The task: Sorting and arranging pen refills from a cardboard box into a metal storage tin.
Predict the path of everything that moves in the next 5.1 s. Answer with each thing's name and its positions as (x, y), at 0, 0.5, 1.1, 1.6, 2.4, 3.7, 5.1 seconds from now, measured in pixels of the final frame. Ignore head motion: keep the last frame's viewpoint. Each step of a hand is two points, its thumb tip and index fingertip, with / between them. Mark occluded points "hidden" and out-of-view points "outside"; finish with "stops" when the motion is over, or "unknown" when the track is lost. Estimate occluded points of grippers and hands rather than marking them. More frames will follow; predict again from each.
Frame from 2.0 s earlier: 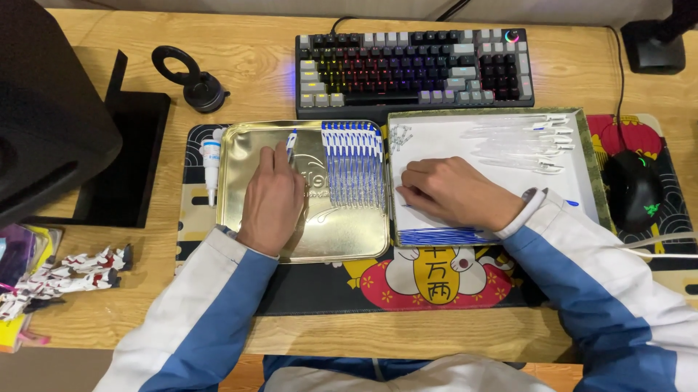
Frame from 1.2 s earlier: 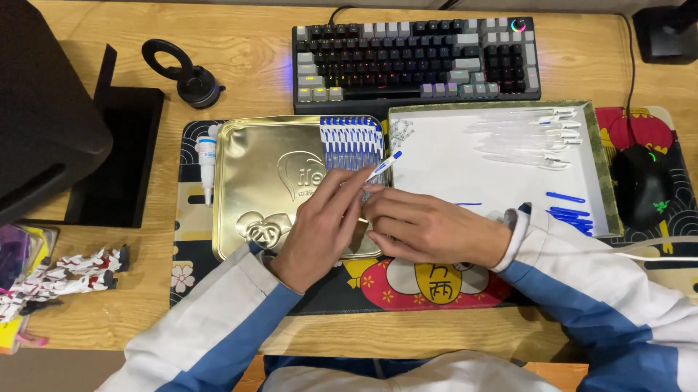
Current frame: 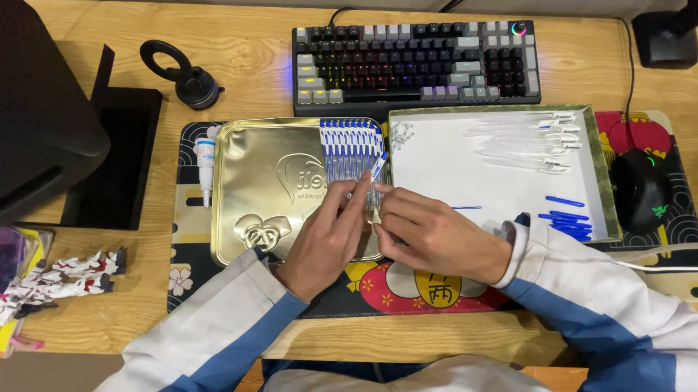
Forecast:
clear pen barrel with white clip: (371, 182) (382, 192) (383, 199) (376, 194) (385, 197) (383, 143) hidden
blue pen plunger: (384, 157) (409, 174) (433, 184) (542, 203) hidden hidden (571, 191)
thin blue pen refill: hidden hidden hidden hidden hidden (444, 142) (430, 201)
left hand: (358, 210)/(369, 175) (363, 213)/(386, 187) (359, 212)/(379, 191) (360, 208)/(374, 184) (367, 210)/(382, 192) (350, 154)/(378, 134) (385, 176)/(412, 170)
right hand: (374, 230)/(389, 239) (409, 189)/(413, 203) (453, 190)/(455, 178) (562, 204)/(556, 202) (493, 205)/(486, 186) (468, 161)/(470, 155) (419, 191)/(408, 168)

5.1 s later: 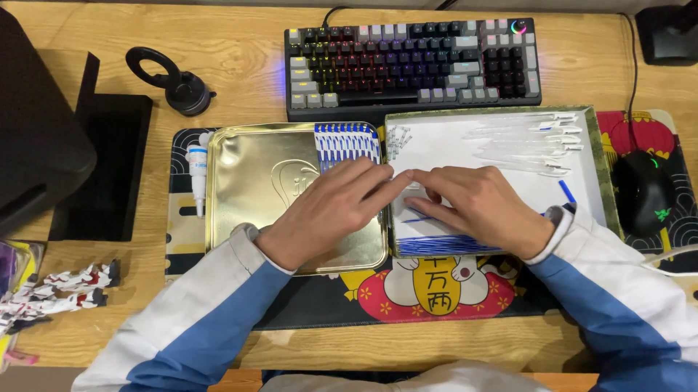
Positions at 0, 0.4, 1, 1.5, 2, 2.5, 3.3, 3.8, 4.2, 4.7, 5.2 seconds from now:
clear pen barrel with white clip: hidden (475, 134) (531, 140) hidden hidden hidden hidden hidden hidden hidden hidden
thin blue pen refill: (423, 219) (437, 223) stops
clear pen with white clip and blue top: hidden hidden hidden (319, 164) (313, 161) (332, 160) (370, 187) (368, 188) (377, 193) (383, 207) (395, 217)
left hand: (379, 185)/(407, 179) (376, 177)/(391, 152) (350, 171)/(360, 146) (321, 174)/(320, 159) (314, 174)/(306, 163) (328, 178)/(337, 148) (356, 212)/(369, 175) (360, 213)/(367, 174) (361, 223)/(374, 186) (367, 220)/(386, 193) (368, 218)/(393, 204)
right hand: (414, 199)/(403, 176) (504, 145)/(497, 134) (556, 155)/(559, 156) (485, 183)/(490, 171) (432, 207)/(433, 196) (379, 243)/(386, 243) (374, 245)/(382, 248) (375, 245)/(385, 249) (365, 255)/(380, 253) (415, 193)/(413, 190) (430, 225)/(423, 205)

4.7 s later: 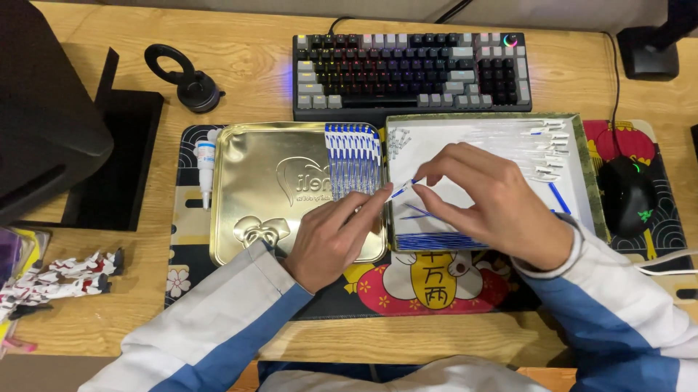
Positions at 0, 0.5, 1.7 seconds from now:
clear pen with white clip and blue top: (387, 198) (398, 209) (397, 209)
right hand: (418, 184)/(415, 181) (431, 216)/(424, 198) (497, 210)/(482, 183)

